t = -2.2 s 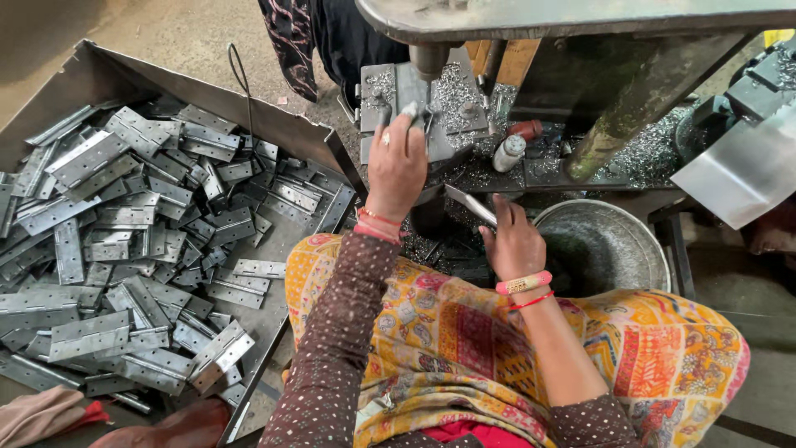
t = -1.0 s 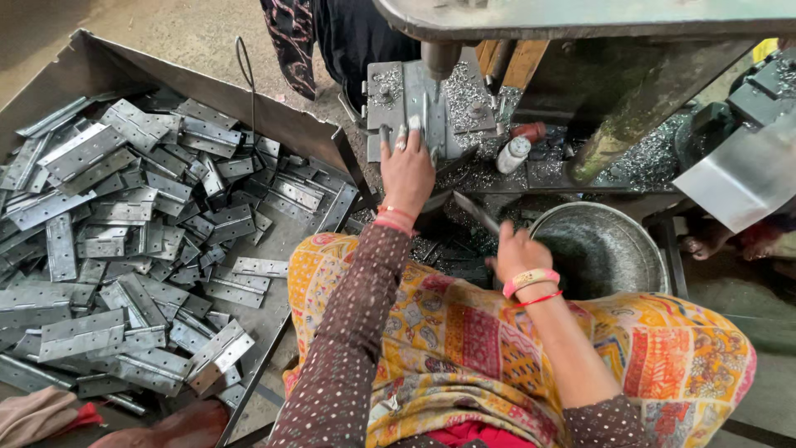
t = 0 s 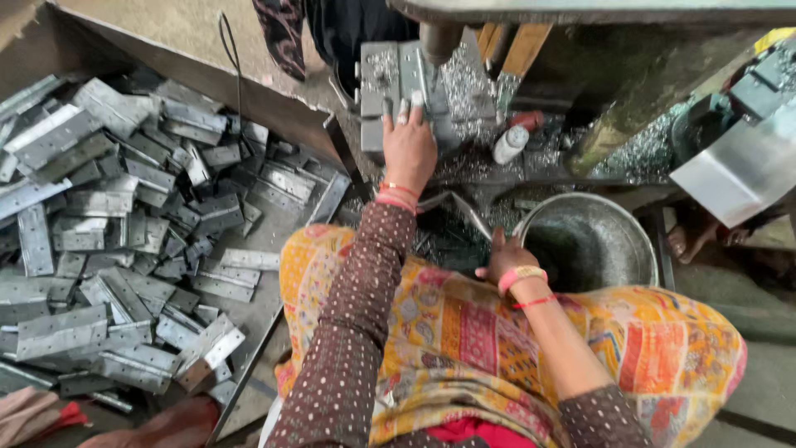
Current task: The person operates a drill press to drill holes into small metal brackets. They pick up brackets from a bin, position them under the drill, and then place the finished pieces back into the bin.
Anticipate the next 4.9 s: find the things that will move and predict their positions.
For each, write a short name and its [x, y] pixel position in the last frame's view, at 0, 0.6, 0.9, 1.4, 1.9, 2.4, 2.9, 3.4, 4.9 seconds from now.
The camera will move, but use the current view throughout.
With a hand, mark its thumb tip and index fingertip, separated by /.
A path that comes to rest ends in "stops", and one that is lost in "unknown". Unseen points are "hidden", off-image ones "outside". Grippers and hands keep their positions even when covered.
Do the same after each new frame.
drill press lever handle: [475, 219] [482, 226] [503, 216] [500, 216] [503, 216] [502, 222] [494, 221] [492, 218] [486, 216]
steel hinge bracket: hidden hidden hidden [154, 238] [183, 254] [317, 157] [402, 142] [441, 143] [434, 131]
left hand: [431, 136]/[426, 139] [432, 125]/[430, 126] [323, 177]/[318, 161] [176, 233]/[170, 230] [220, 256]/[214, 251] [273, 172]/[256, 151] [385, 171]/[374, 143] [448, 169]/[435, 161] [441, 169]/[434, 165]
right hand: [477, 274]/[499, 229] [489, 280]/[509, 235] [508, 244]/[524, 222] [523, 246]/[531, 233] [521, 245]/[529, 231] [510, 244]/[522, 224] [501, 243]/[512, 225] [501, 245]/[512, 225] [490, 256]/[513, 235]

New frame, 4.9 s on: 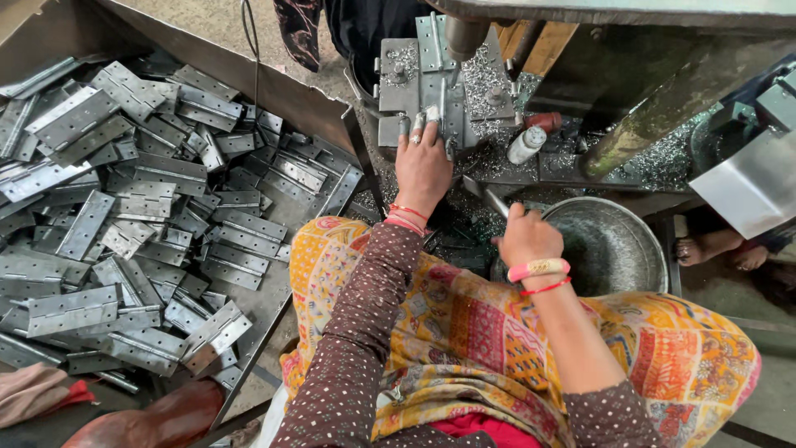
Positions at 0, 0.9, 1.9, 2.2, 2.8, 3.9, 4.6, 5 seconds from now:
drill press lever handle: [493, 200] [484, 217] [481, 221] [493, 200] [492, 200] [479, 213] [485, 198] [480, 215]
steel hinge bracket: [443, 109] [438, 94] [433, 61] [437, 76] [443, 102] [432, 110] [433, 79] [430, 81]
left hand: [448, 149]/[442, 145] [443, 127]/[437, 112] [430, 98]/[430, 99] [436, 122]/[436, 130] [442, 125]/[440, 119] [430, 142]/[426, 127] [438, 120]/[435, 118] [432, 124]/[431, 121]
right hand: [496, 241]/[520, 221] [487, 271]/[513, 235] [484, 273]/[509, 224] [495, 230]/[518, 193] [495, 223]/[515, 188] [485, 265]/[510, 222] [484, 246]/[511, 220] [483, 269]/[506, 221]

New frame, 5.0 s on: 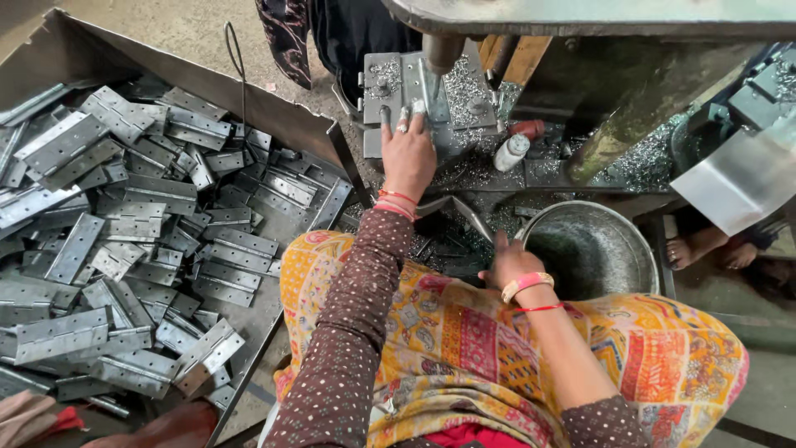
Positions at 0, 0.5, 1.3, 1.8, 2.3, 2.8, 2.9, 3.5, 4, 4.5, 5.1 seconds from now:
drill press lever handle: [476, 221] [482, 220] [509, 210] [495, 215] [487, 215] [479, 220] [485, 215] [483, 201] [479, 220] [479, 222] [486, 218]
steel hinge bracket: [423, 92] [420, 62] [426, 73] [426, 73] [426, 73] [426, 73] [426, 73] hidden hidden hidden hidden
steel hinge bracket: hidden hidden [182, 253] [339, 165] [434, 133] [427, 118] [430, 119] [425, 101] [426, 107] [425, 86] [427, 69]
left hand: [426, 134]/[426, 130] [428, 115]/[425, 121] [197, 258]/[191, 253] [333, 200]/[334, 190] [435, 171]/[426, 147] [431, 159]/[424, 144] [432, 152]/[426, 142] [432, 141]/[424, 138] [432, 141]/[427, 137] [427, 127]/[427, 129] [428, 103]/[426, 109]
right hand: [482, 275]/[503, 228] [485, 277]/[509, 229] [527, 240]/[534, 221] [504, 237]/[514, 215] [496, 237]/[504, 216] [484, 272]/[507, 235] [492, 257]/[515, 228] [486, 244]/[510, 214] [485, 273]/[508, 234] [483, 277]/[506, 231] [488, 267]/[509, 226]

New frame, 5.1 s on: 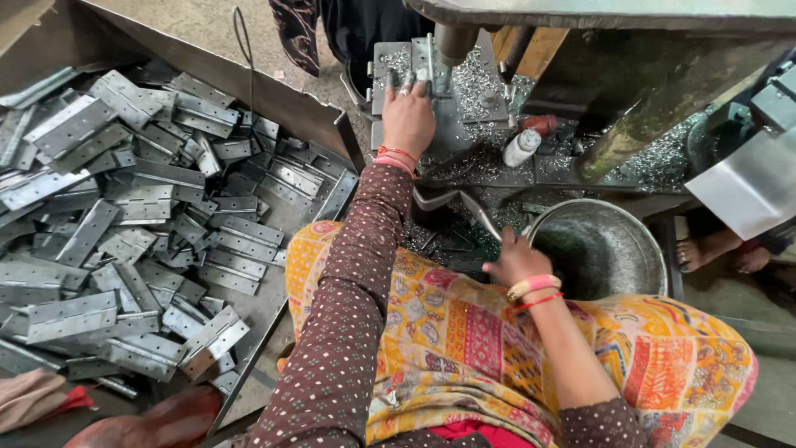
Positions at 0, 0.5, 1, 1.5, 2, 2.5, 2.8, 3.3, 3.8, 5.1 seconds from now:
steel hinge bracket: [429, 66] [451, 156] [409, 124] [428, 133] [430, 114] [424, 105] [427, 104] [424, 96] [426, 70] [426, 69]
steel hinge bracket: [144, 205] [144, 205] [144, 205] [144, 205] [144, 205] [144, 205] [144, 205] [144, 205] [144, 205] [128, 219]
left hand: [429, 101]/[426, 107] [442, 170]/[439, 160] [412, 144]/[398, 122] [434, 164]/[416, 153] [429, 152]/[424, 134] [425, 131]/[422, 119] [424, 140]/[421, 130] [425, 137]/[421, 121] [431, 128]/[431, 123] [176, 216]/[147, 201]
right hand: [485, 267]/[507, 227] [489, 227]/[506, 193] [488, 228]/[503, 195] [486, 228]/[498, 200] [477, 277]/[501, 230] [480, 272]/[502, 232] [479, 260]/[502, 226] [477, 275]/[501, 229] [473, 272]/[501, 223] [514, 247]/[520, 228]

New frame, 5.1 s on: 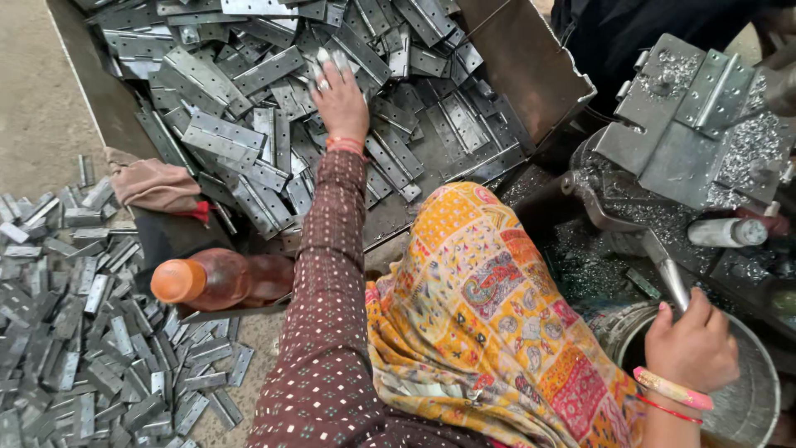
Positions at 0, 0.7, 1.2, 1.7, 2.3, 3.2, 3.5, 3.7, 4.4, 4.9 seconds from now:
drill press lever handle: [672, 279] [679, 284] [676, 276] [673, 269] [635, 265] [653, 256] [629, 267] [655, 256] [633, 266] [650, 253]
steel hinge bracket: [326, 70] [374, 97] [738, 192] [780, 171] [793, 163] [779, 150] [795, 148] [786, 133] [789, 104] [787, 100]
left hand: [353, 88]/[339, 59] [347, 99]/[339, 79] [615, 171]/[622, 139] [679, 181]/[661, 169] [666, 184]/[669, 163] [662, 167]/[659, 151] [674, 164]/[668, 150] [676, 154]/[670, 144] [676, 125]/[666, 126] [676, 126]/[661, 124]
right hand: [667, 322]/[693, 310] [670, 310]/[699, 308] [661, 306]/[698, 290] [658, 300]/[693, 288] [598, 319]/[654, 293] [613, 305]/[669, 287] [589, 317]/[653, 288] [616, 304]/[670, 287] [603, 315]/[659, 286] [609, 305]/[671, 280]

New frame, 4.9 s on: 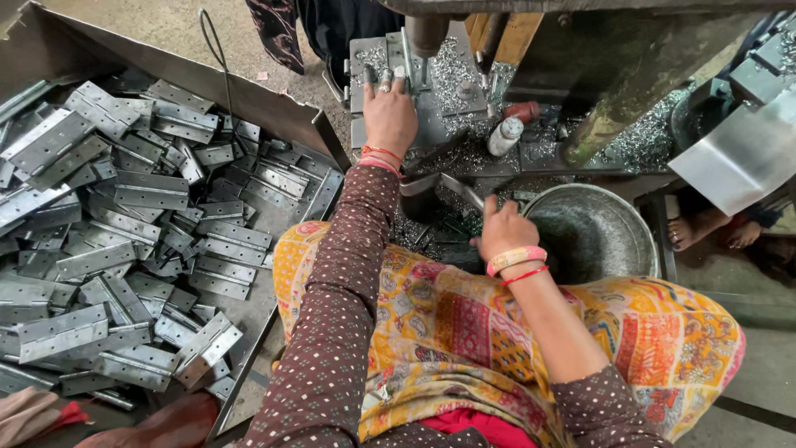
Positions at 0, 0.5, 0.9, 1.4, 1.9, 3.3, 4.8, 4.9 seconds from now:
drill press lever handle: [469, 195] [470, 199] [468, 222] [476, 200] [476, 198] [472, 212] [474, 197] [472, 216]
steel hinge bracket: [405, 62] [409, 71] [412, 72] [430, 125] [393, 114] [417, 91] [413, 70] [411, 67]
left hand: [411, 104]/[406, 107] [415, 106]/[406, 109] [410, 106]/[408, 108] [435, 163]/[432, 156] [420, 127]/[418, 112] [424, 124]/[414, 114] [419, 115]/[416, 115] [418, 112]/[415, 112]
right hand: [472, 251]/[496, 204] [472, 250]/[495, 207] [472, 271]/[495, 218] [481, 220]/[499, 185] [483, 222]/[499, 188] [480, 258]/[499, 218] [481, 248]/[501, 214] [479, 267]/[498, 218]

